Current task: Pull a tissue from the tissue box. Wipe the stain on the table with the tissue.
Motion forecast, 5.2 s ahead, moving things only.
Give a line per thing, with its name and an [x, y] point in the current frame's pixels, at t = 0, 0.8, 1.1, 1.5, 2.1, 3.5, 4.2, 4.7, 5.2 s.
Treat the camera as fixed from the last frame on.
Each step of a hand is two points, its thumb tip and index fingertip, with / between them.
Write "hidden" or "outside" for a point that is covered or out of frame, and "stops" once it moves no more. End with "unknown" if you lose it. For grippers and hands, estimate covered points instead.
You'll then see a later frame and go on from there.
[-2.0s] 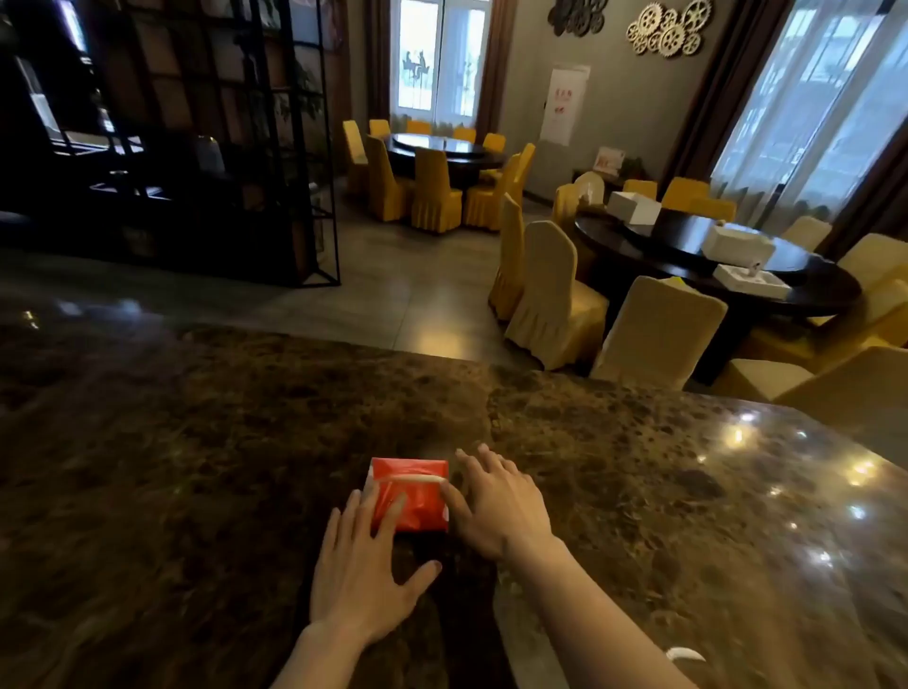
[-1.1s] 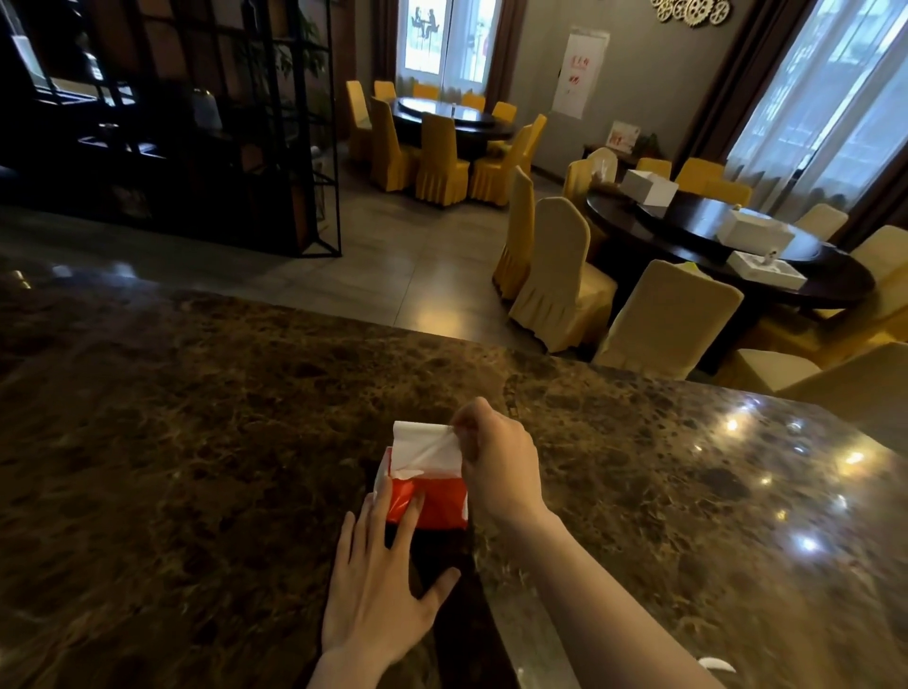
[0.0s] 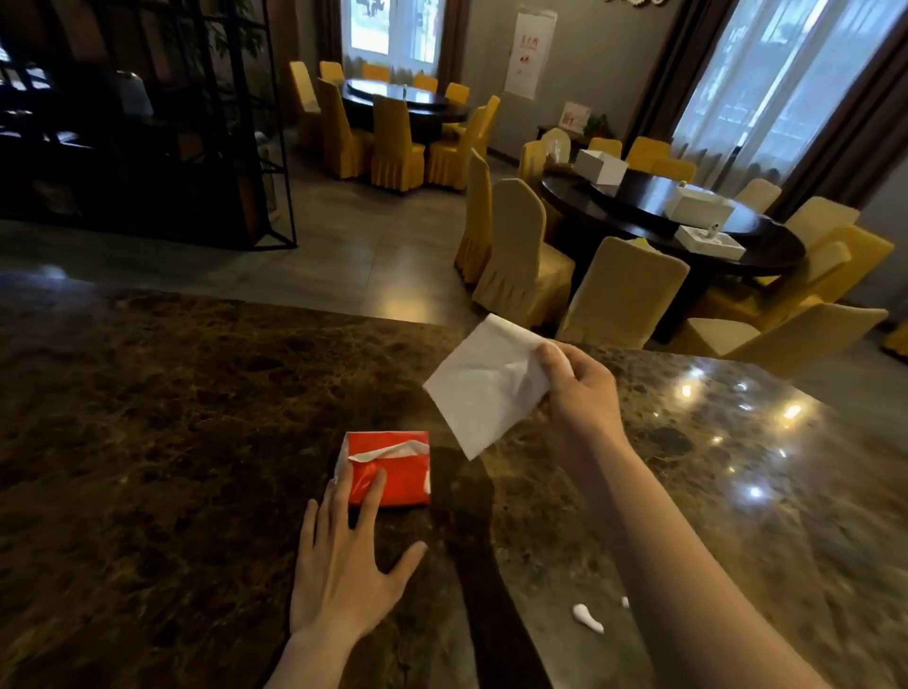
white paper tissue: [490, 384] [734, 536] [654, 615] [601, 595] [626, 578] [622, 582] [614, 583] [590, 581] [554, 582]
left hand: [424, 542]/[373, 466] [544, 592]/[518, 514] [540, 595]/[508, 526] [541, 598]/[510, 529] [536, 597]/[508, 526] [513, 593]/[473, 520] [512, 592]/[473, 519] [474, 588]/[441, 519] [473, 591]/[441, 523]
right hand: [547, 343]/[531, 343] [743, 548]/[736, 544] [670, 598]/[662, 575] [566, 622]/[570, 565] [599, 606]/[596, 559] [604, 635]/[580, 604] [595, 641]/[579, 622] [582, 634]/[566, 593] [529, 646]/[518, 582]

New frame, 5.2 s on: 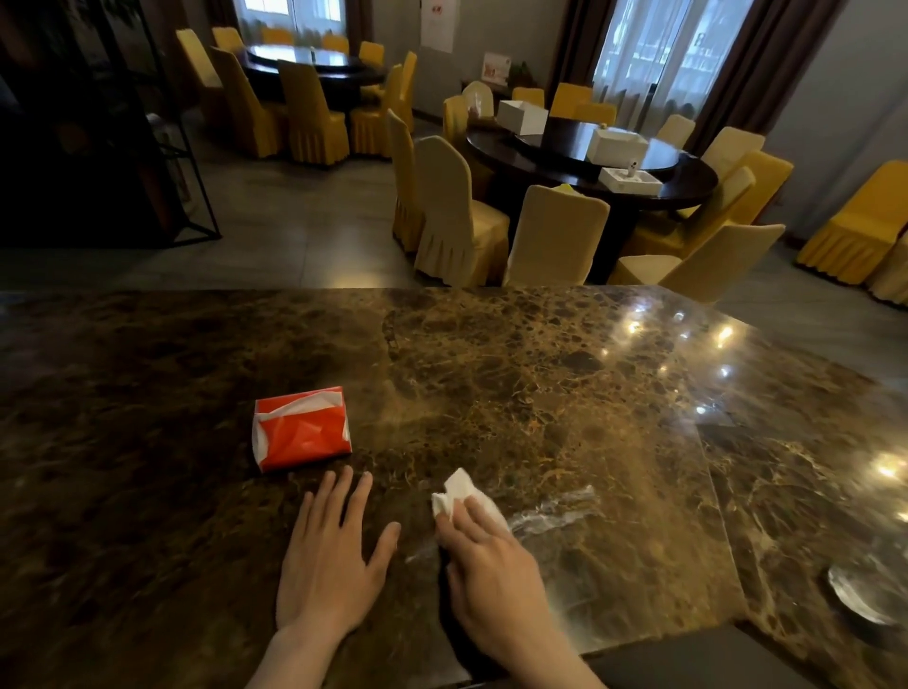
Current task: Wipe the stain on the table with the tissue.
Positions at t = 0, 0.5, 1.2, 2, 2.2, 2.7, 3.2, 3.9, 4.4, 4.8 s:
white paper tissue: [464, 497] [464, 488] [525, 503] [577, 482] [579, 482] [565, 484] [530, 495] [605, 493] [578, 511] [518, 522]
right hand: [447, 557]/[435, 505] [442, 561]/[443, 492] [529, 540]/[506, 518] [596, 539]/[576, 488] [592, 542]/[569, 489] [564, 514]/[554, 495] [522, 524]/[518, 509] [612, 513]/[603, 510] [582, 520]/[574, 515] [529, 533]/[511, 511]

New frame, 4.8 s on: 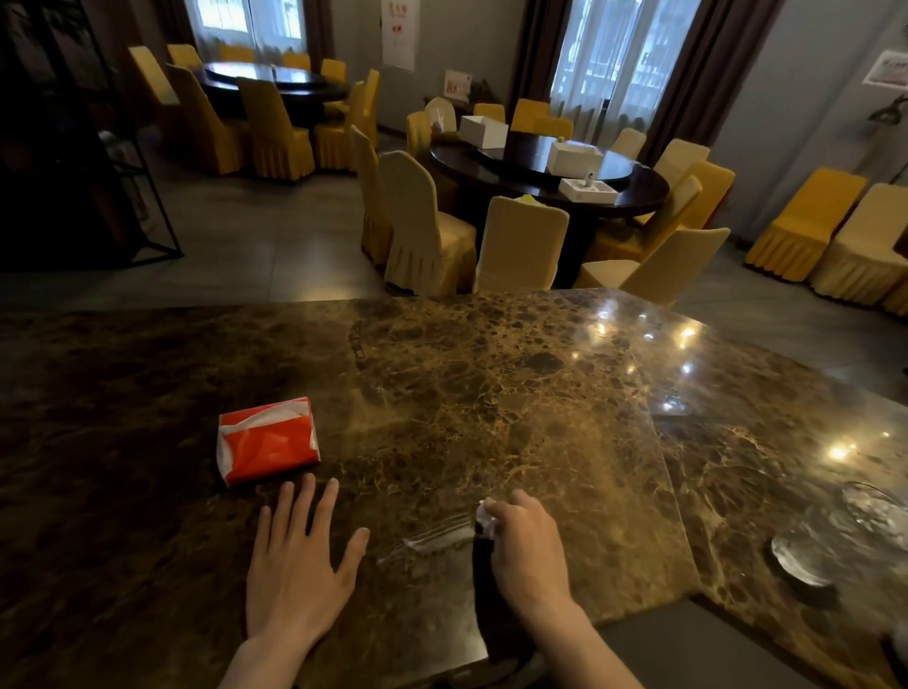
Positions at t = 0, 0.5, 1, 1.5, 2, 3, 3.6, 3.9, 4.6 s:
white paper tissue: [485, 517] [427, 522] [412, 535] [391, 541] [396, 535] [437, 490] [487, 485] [364, 543] [317, 558]
left hand: [360, 524]/[328, 473] [332, 533]/[300, 483] [331, 533]/[300, 482] [330, 534]/[301, 483] [330, 535]/[301, 485] [339, 536]/[304, 484] [337, 535]/[303, 482] [334, 534]/[301, 482] [298, 541]/[267, 491]
right hand: [496, 527]/[479, 507] [431, 533]/[419, 529] [429, 546]/[407, 535] [407, 551]/[385, 551] [408, 541]/[388, 542] [445, 493]/[442, 503] [493, 494]/[482, 501] [368, 550]/[357, 547] [320, 568]/[316, 567]

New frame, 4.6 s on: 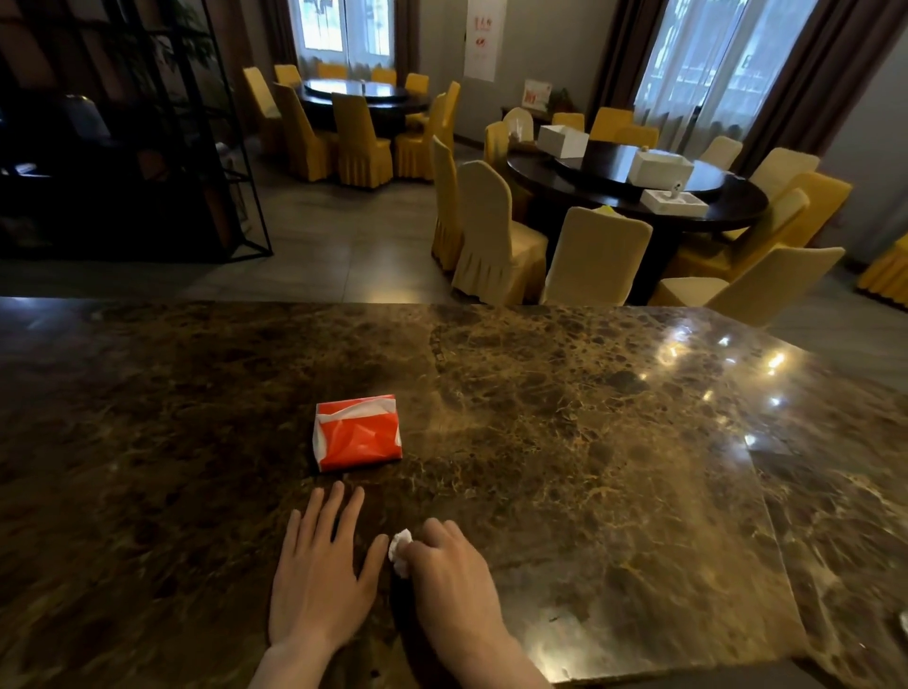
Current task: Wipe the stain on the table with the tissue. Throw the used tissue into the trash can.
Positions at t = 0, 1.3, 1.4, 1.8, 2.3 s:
white paper tissue: [400, 551] [580, 514] [612, 509] [544, 529] [480, 564]
right hand: [403, 561]/[398, 560] [586, 527]/[582, 530] [614, 519]/[611, 526] [544, 539]/[542, 542] [494, 580]/[480, 566]

